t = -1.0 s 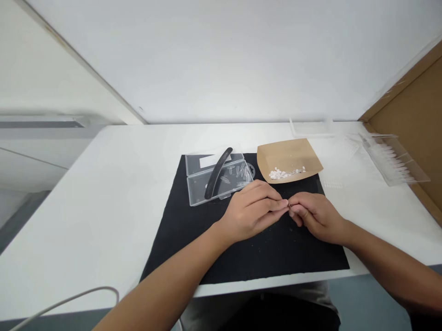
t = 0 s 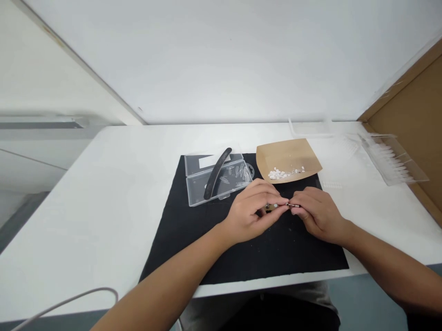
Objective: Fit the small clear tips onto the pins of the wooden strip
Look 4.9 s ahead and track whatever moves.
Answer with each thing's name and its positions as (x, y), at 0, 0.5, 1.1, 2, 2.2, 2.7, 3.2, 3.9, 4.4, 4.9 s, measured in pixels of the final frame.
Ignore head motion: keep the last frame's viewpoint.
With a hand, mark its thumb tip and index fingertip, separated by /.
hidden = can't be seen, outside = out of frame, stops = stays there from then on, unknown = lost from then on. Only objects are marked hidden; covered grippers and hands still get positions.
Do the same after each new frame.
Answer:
left hand: (286, 209)/(289, 204) (281, 204)/(284, 205) (278, 206)/(277, 209) (278, 208)/(277, 213) (280, 209)/(279, 212) (284, 211)/(281, 212) (284, 213)/(284, 210) (285, 214)/(286, 209) (287, 213)/(286, 209) (286, 208)/(287, 210)
right hand: (292, 210)/(290, 212) (287, 208)/(289, 212) (283, 210)/(285, 215) (286, 211)/(289, 221) (287, 208)/(290, 220) (287, 206)/(288, 221) (289, 207)/(289, 222) (289, 206)/(288, 220) (288, 206)/(287, 219) (290, 206)/(284, 217)

